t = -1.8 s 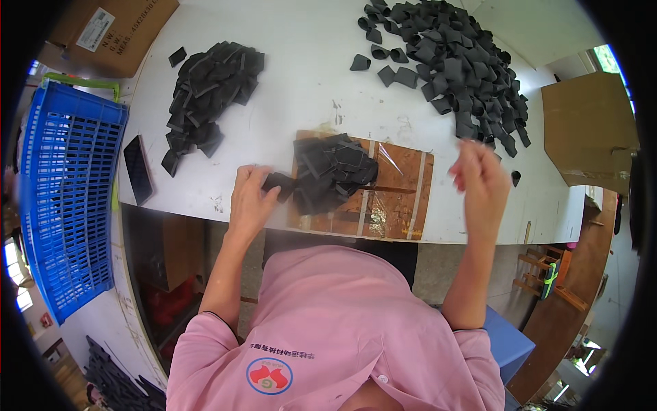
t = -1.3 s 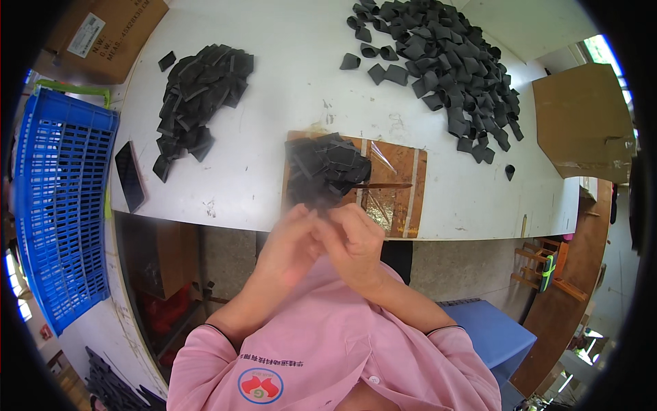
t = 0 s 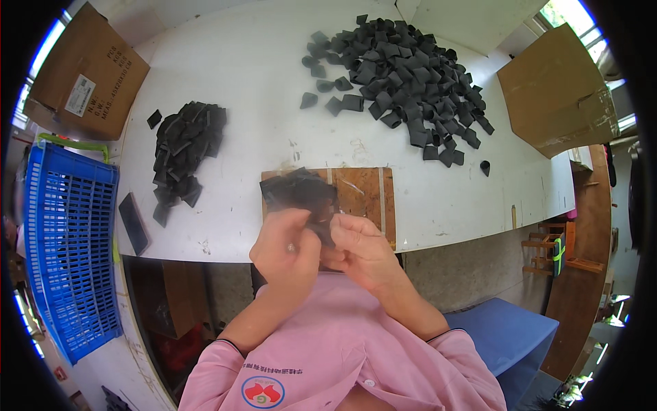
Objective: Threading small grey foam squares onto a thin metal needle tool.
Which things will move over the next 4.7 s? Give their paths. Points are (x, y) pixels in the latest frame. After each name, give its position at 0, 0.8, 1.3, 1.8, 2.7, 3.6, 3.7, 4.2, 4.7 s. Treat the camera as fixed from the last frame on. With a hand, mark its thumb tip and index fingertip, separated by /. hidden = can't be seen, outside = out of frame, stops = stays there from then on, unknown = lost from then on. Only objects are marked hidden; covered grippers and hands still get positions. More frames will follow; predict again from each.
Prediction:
dark grey foam square: (321, 230) (342, 211) (312, 209) (378, 103) hidden hidden hidden hidden hidden
dark grey foam square: hidden hidden hidden hidden (324, 229) (331, 227) (335, 224) (322, 223) (325, 200)
left hand: (302, 227)/(301, 210) (321, 207)/(323, 185) (285, 205)/(288, 203) (261, 187)/(260, 175) (306, 233)/(306, 227) (322, 225)/(320, 223) (324, 224)/(319, 218) (304, 217)/(302, 198) (313, 199)/(304, 169)
right hand: (332, 231)/(334, 239) (325, 224)/(343, 190) (329, 209)/(332, 198) (371, 155)/(365, 165) (325, 230)/(322, 225) (340, 227)/(342, 221) (342, 223)/(345, 219) (336, 213)/(338, 228) (334, 197)/(341, 192)

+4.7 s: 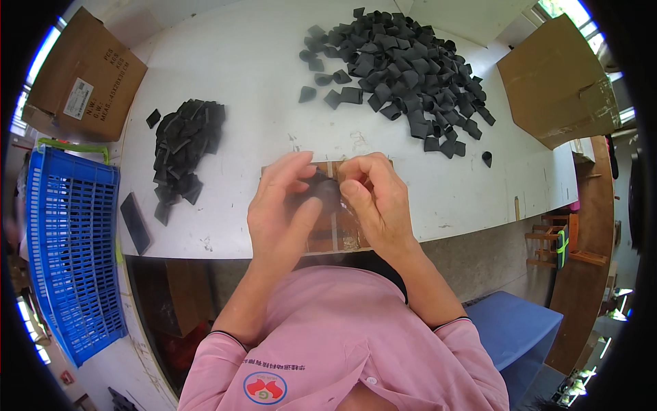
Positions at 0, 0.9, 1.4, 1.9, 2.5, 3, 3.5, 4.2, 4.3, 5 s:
dark grey foam square: (324, 193) (347, 165) hidden hidden hidden hidden hidden hidden hidden hidden
dark grey foam square: hidden hidden (269, 182) (325, 221) (328, 236) (323, 226) (320, 208) (305, 196) (305, 199) hidden
left hand: (313, 193)/(302, 162) (276, 188)/(277, 179) (258, 185)/(256, 181) (295, 222)/(296, 209) (320, 233)/(317, 231) (313, 232)/(312, 217) (300, 203)/(310, 181) (279, 193)/(282, 189) (282, 197)/(284, 194) (300, 177)/(295, 167)
right hand: (334, 190)/(341, 184) (353, 171)/(353, 166) (328, 235)/(330, 233) (337, 213)/(332, 223) (333, 232)/(342, 222) (336, 223)/(334, 225) (328, 184)/(331, 202) (335, 207)/(337, 193) (336, 209)/(337, 197) (359, 211)/(355, 216)

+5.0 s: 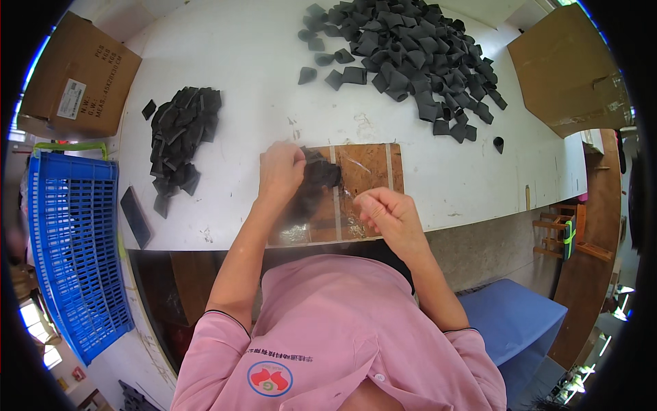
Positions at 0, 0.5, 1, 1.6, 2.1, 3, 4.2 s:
dark grey foam square: (308, 159) (313, 206) (336, 226) (334, 210) (326, 214) (292, 182) (346, 113)
left hand: (302, 163)/(296, 153) (304, 219)/(305, 215) (325, 221)/(322, 219) (314, 210)/(311, 201) (299, 206)/(306, 182) (257, 175)/(270, 174) (287, 173)/(285, 167)
right hand: (363, 200)/(359, 205) (320, 235)/(325, 221) (347, 226)/(349, 215) (345, 208)/(343, 201) (341, 198)/(342, 217) (324, 197)/(332, 178) (340, 219)/(340, 214)

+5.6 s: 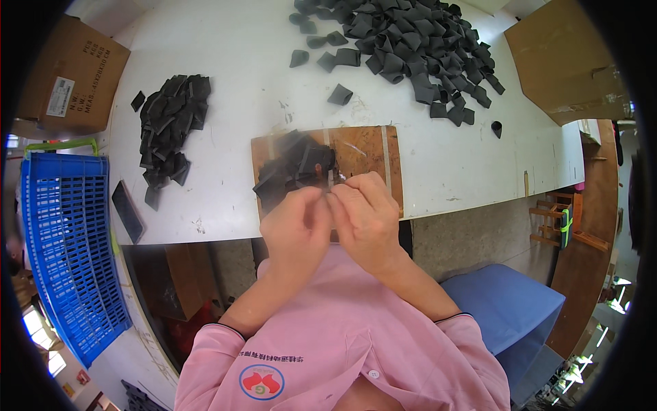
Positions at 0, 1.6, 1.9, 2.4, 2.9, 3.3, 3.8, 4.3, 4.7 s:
dark grey foam square: (324, 200) (314, 164) (298, 176) (314, 169) (301, 172) (386, 56) hidden hidden hidden
dark grey foam square: hidden hidden hidden hidden hidden hidden (299, 145) (281, 174) (269, 188)
left hand: (317, 198)/(315, 196) (304, 168)/(304, 140) (281, 170)/(279, 164) (296, 176)/(294, 160) (292, 180)/(287, 171) (278, 143)/(275, 130) (293, 145)/(290, 141) (264, 172)/(268, 167) (257, 198)/(252, 190)
right hand: (332, 199)/(337, 189) (333, 172)/(342, 154) (305, 200)/(323, 157) (322, 182)/(331, 164) (314, 181)/(323, 168) (363, 120)/(362, 126) (349, 183)/(341, 189) (312, 195)/(309, 206) (285, 186)/(282, 193)

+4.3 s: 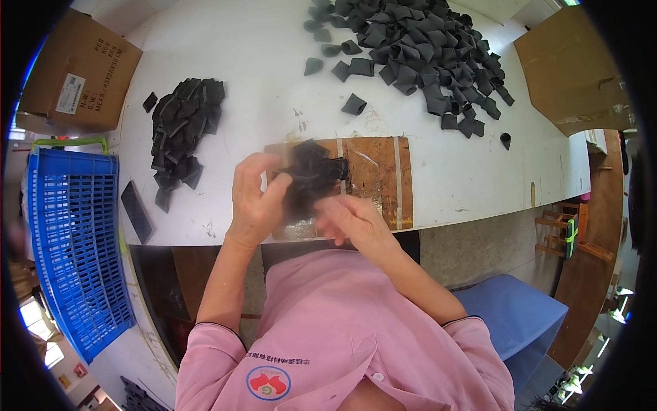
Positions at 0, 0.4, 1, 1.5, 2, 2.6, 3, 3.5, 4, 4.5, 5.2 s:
dark grey foam square: (295, 183) (283, 196) (283, 189) (285, 205) (317, 226) (331, 195) (318, 187) (318, 189) (328, 181) hidden hidden
dark grey foam square: hidden hidden (284, 174) (251, 140) (251, 140) (251, 140) (251, 140) (251, 140) (251, 140) (249, 139) (360, 232)
left hand: (277, 180)/(282, 175) (270, 206)/(266, 198) (271, 195)/(271, 196) (282, 213)/(275, 209) (308, 222)/(302, 207) (307, 184)/(309, 161) (289, 177)/(289, 170) (284, 190)/(284, 190) (307, 178)/(303, 153) (238, 142)/(234, 141) (314, 218)/(334, 218)
right hand: (326, 205)/(321, 215) (298, 194)/(295, 201) (300, 184)/(292, 205) (293, 208)/(292, 198) (331, 219)/(330, 222) (339, 174)/(342, 191) (320, 208)/(346, 170) (346, 191)/(343, 173) (345, 187)/(354, 174) (335, 216)/(333, 214) (367, 217)/(356, 219)

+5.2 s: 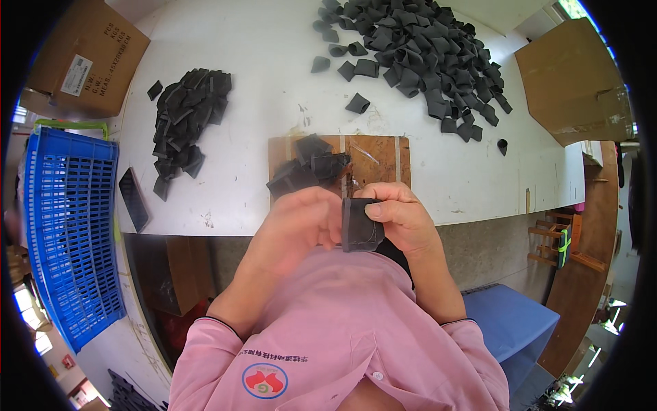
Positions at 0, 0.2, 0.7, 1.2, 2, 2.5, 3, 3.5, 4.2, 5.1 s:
dark grey foam square: (361, 224) (362, 226) (338, 197) (337, 199) (326, 173) (326, 180) (382, 79) hidden hidden hidden
dark grey foam square: hidden hidden hidden hidden hidden hidden hidden (292, 144) (348, 202) (340, 194)
left hand: (319, 205)/(338, 207) (340, 217)/(341, 216) (333, 200)/(329, 191) (316, 192)/(319, 178) (303, 160)/(309, 156) (300, 175)/(302, 172) (306, 143)/(301, 131) (276, 145)/(272, 142) (335, 205)/(335, 199) (318, 189)/(321, 180)
right hand: (370, 208)/(359, 210) (365, 212)/(356, 212) (345, 198)/(351, 190) (351, 189)/(352, 206) (331, 192)/(352, 162) (346, 182)/(350, 167) (383, 123)/(380, 121) (329, 215)/(339, 201) (356, 184)/(343, 193) (358, 191)/(358, 202)

